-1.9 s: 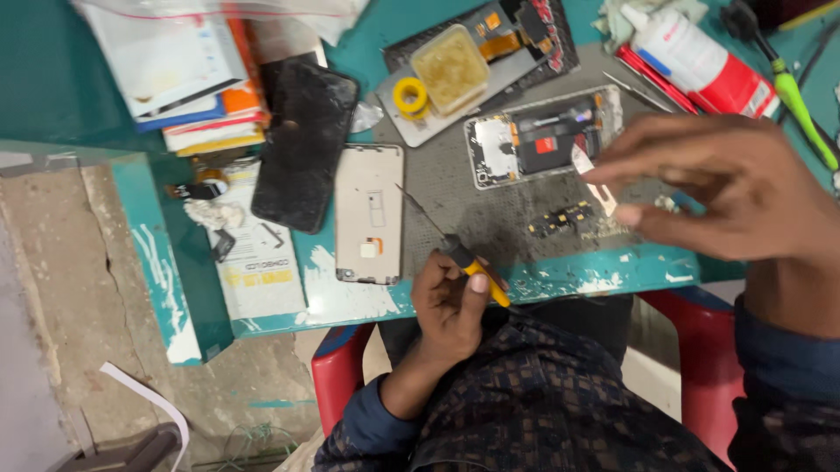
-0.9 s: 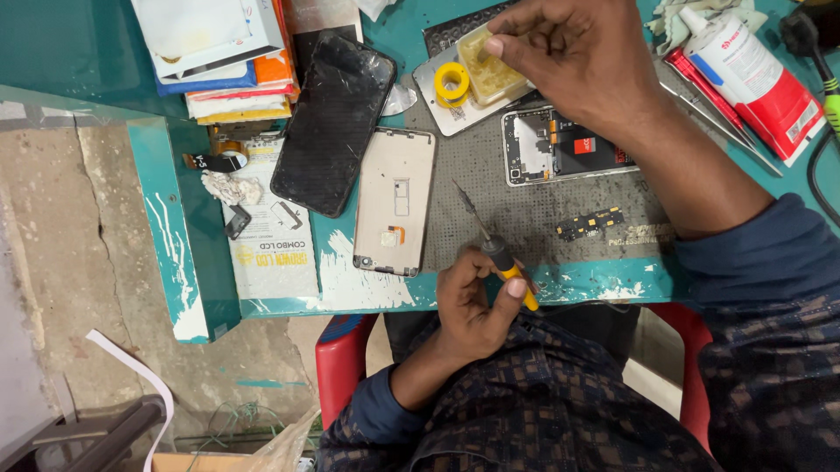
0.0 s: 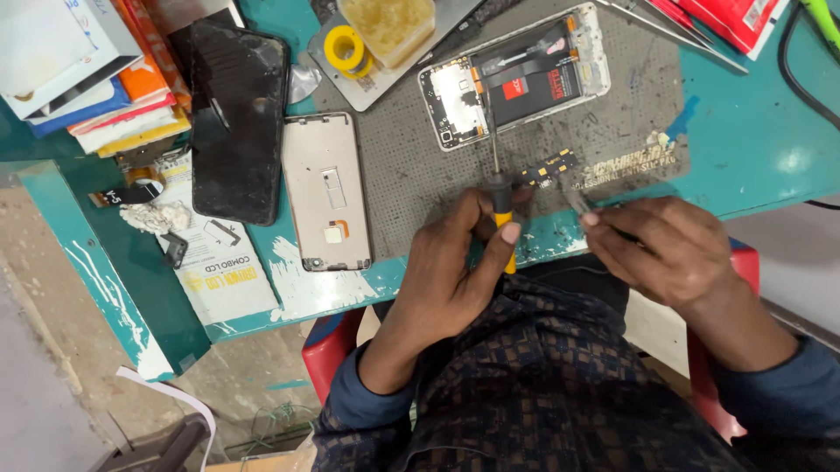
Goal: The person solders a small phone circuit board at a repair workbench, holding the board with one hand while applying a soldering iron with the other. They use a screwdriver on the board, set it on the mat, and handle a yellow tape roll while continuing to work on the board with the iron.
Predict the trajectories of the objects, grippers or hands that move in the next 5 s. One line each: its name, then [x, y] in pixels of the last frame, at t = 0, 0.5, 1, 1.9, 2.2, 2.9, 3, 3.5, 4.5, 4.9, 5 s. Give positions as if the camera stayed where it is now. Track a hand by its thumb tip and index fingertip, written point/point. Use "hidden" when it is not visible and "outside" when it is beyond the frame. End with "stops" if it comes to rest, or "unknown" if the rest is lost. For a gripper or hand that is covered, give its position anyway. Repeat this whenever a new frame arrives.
yellow-handled soldering iron: [500, 191] [495, 187] [497, 188] [495, 191] [494, 192] [492, 191] [493, 191] [486, 188] [544, 270] [553, 287] [548, 286]
small metal scalpel blade: [577, 201] [551, 200] [553, 193] [551, 204] [550, 198] [554, 197] [557, 200] [662, 149] [626, 142] [619, 139] [618, 141]
left hand: [514, 229]/[493, 223] [515, 222]/[508, 202] [518, 223]/[515, 193] [515, 224]/[514, 192] [516, 224]/[512, 196] [515, 225]/[512, 195] [515, 225]/[513, 194] [508, 218]/[497, 208] [545, 299]/[540, 293] [550, 315]/[544, 310] [547, 315]/[541, 310]
right hand: [591, 222]/[596, 222] [579, 237]/[561, 220] [581, 236]/[562, 215] [578, 245]/[558, 224] [573, 246]/[559, 224] [567, 236]/[561, 219] [568, 243]/[564, 226] [669, 164]/[675, 153] [638, 170]/[657, 161] [636, 162]/[647, 155] [640, 159]/[650, 151]

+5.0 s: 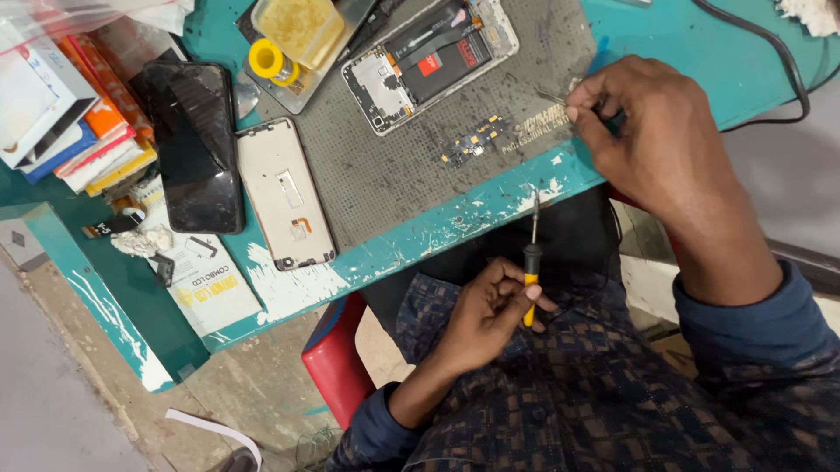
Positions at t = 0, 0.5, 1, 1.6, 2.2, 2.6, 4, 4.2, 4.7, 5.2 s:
yellow-handled soldering iron: [532, 260] [536, 264] [536, 265] [537, 266] [530, 264] [529, 265] [536, 276] [491, 260] [570, 201] [687, 72]
small metal scalpel blade: [556, 100] [564, 183] [554, 195] [561, 190] [555, 198] [566, 194] hidden [684, 16] stops
left hand: [533, 288]/[529, 285] [537, 293]/[530, 291] [535, 294]/[535, 291] [544, 295]/[524, 292] [526, 289]/[532, 286] [516, 286]/[535, 292] [528, 300]/[545, 296] [512, 288]/[530, 275] [580, 245]/[588, 240] [364, 135]/[333, 118]
right hand: [581, 112]/[588, 103] [581, 198]/[576, 178] [589, 200]/[575, 185] [582, 206]/[567, 190] [580, 201]/[569, 188] [586, 205]/[574, 190] [723, 99]/[716, 86] [630, 339]/[606, 328] [610, 269]/[624, 231] [673, 137]/[706, 89]

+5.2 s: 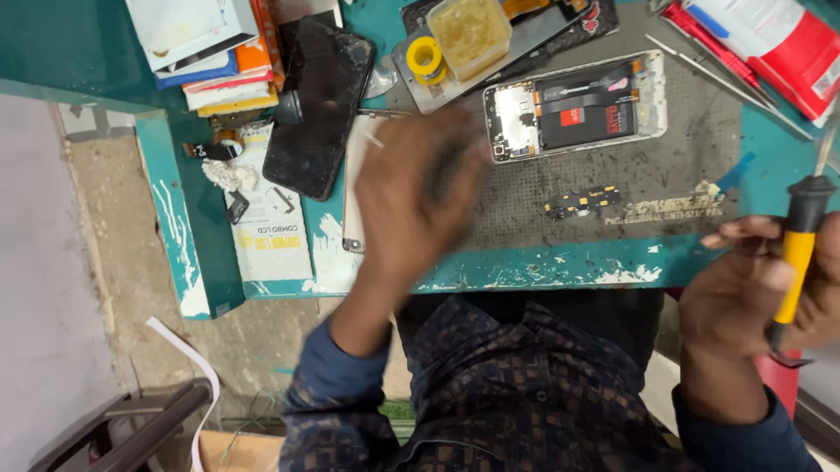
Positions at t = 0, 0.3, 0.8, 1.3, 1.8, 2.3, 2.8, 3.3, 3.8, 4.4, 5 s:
yellow-handled soldering iron: [806, 210] [763, 240] [722, 229] [634, 200] [642, 214] [671, 274] [682, 348] [635, 351] [631, 344] [690, 330] [710, 318]
yellow solder wire spool: [424, 58] [423, 60] [464, 180] [497, 208] [512, 231] [536, 221] [565, 289] [558, 293] [556, 294] [553, 292] [545, 225]
left hand: [483, 158]/[463, 133] [429, 89]/[395, 20] [478, 199]/[443, 142] [493, 229]/[491, 174] [512, 244]/[496, 212] [535, 239]/[532, 209] [561, 303]/[557, 274] [557, 306]/[544, 276] [558, 310]/[543, 279] [554, 303]/[537, 274] [545, 247]/[506, 196]
right hand: [766, 266]/[816, 232] [769, 270]/[789, 258] [676, 266]/[680, 236] [589, 231]/[599, 211] [594, 243]/[615, 221] [660, 277]/[680, 260] [677, 340]/[693, 344] [631, 347]/[653, 340] [626, 341]/[647, 334] [717, 349]/[709, 340] [687, 313]/[702, 310]

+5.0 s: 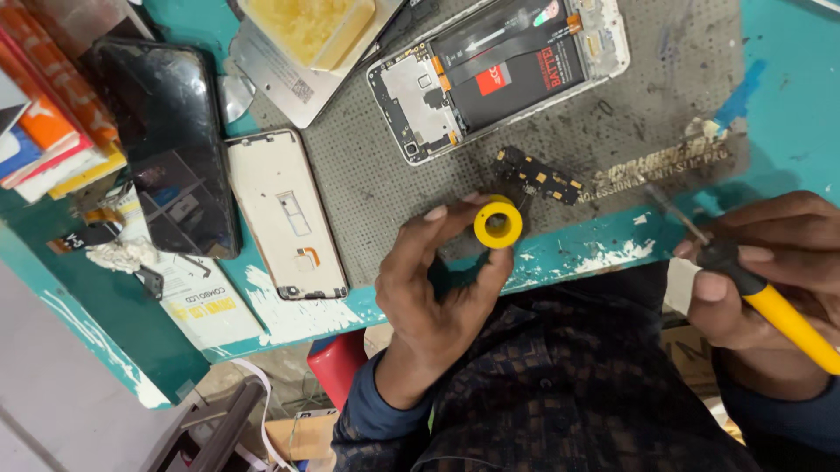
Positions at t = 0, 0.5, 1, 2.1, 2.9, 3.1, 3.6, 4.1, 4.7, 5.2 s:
yellow-handled soldering iron: [728, 266] [683, 270] [740, 261] [604, 329] [528, 299] [541, 302] [556, 299] [563, 301] [560, 299] [556, 296]
small metal scalpel blade: hidden hidden hidden hidden hidden hidden hidden [639, 260] [609, 255] [613, 246]
yellow solder wire spool: [497, 224] [496, 219] [498, 218] [416, 195] stops
left hand: [509, 239]/[435, 208] [509, 247]/[419, 207] [507, 248]/[420, 208] [624, 374]/[616, 346] [529, 324]/[534, 313] [541, 330]/[545, 317] [558, 327]/[554, 317] [569, 328]/[545, 319] [562, 327]/[551, 318] [543, 316]/[564, 314]
right hand: [698, 266]/[718, 254] [679, 271]/[691, 256] [756, 273]/[757, 242] [581, 346]/[631, 339] outside outside outside [660, 269]/[664, 255] [648, 252]/[641, 239] [638, 241]/[632, 232]

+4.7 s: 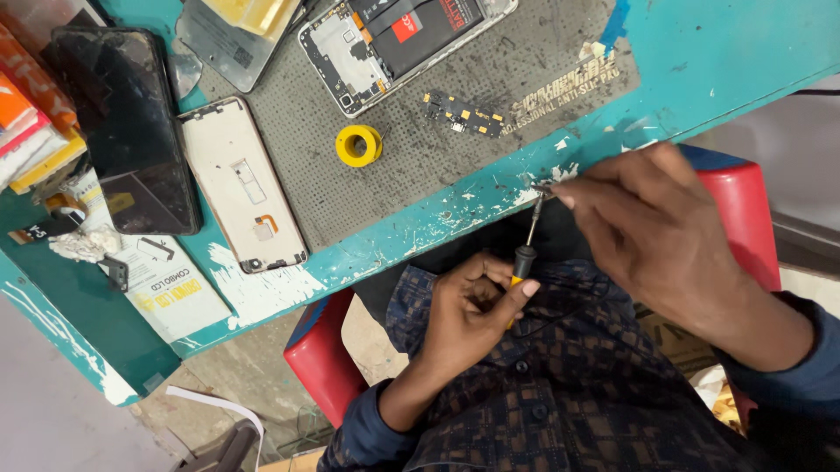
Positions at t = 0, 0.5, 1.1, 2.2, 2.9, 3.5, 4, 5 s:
yellow-handled soldering iron: [524, 262] [520, 262] [516, 264] [521, 218] [646, 104] [671, 130] [661, 186] [671, 192]
small metal scalpel blade: [545, 189] [548, 182] [547, 178] outside stops
yellow solder wire spool: [357, 146] [357, 146] [357, 146] [357, 146] [358, 139] [392, 174] [437, 181] [434, 176]
left hand: [528, 288]/[518, 283] [510, 281]/[531, 280] [496, 277]/[525, 292] [532, 249]/[555, 240] [430, 172]/[392, 138] [408, 182]/[364, 158] [449, 192]/[418, 169] [445, 189]/[416, 156]
right hand: [584, 189]/[573, 174] [575, 181]/[564, 169] [559, 187]/[557, 175] [569, 380]/[568, 353] [730, 133]/[655, 102] [729, 158]/[682, 128] [671, 206]/[673, 178] [686, 208]/[687, 175]

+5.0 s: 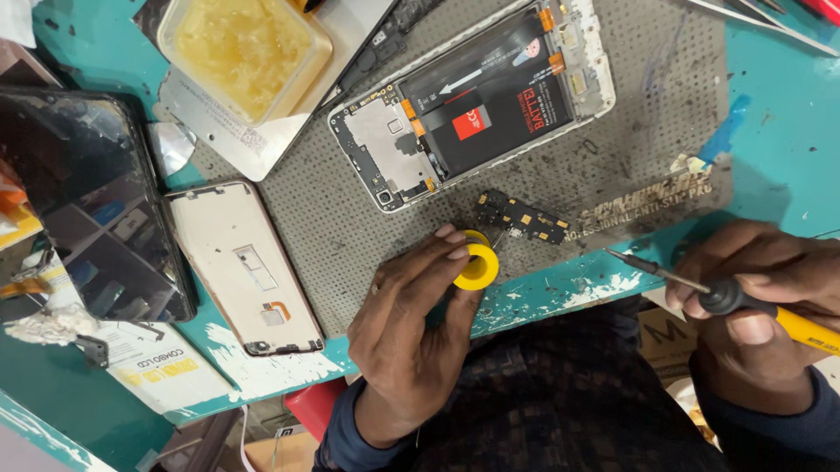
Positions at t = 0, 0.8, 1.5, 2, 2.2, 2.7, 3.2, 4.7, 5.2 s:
yellow-handled soldering iron: [730, 299] [699, 285] [789, 324] [614, 314] [610, 319] stops
yellow solder wire spool: [474, 264] [474, 249] [475, 244] [478, 262] [483, 269] stops
left hand: [484, 276]/[459, 248] [480, 263]/[451, 237] [479, 259]/[445, 234] [485, 272]/[437, 248] [485, 279]/[433, 250] stops
right hand: [745, 321]/[750, 284] [671, 300]/[732, 290] [826, 382]/[803, 315] [593, 330]/[626, 325] [592, 339]/[617, 326] [590, 348]/[611, 335] [583, 350]/[607, 332] [585, 346]/[603, 331] [595, 337]/[610, 331]

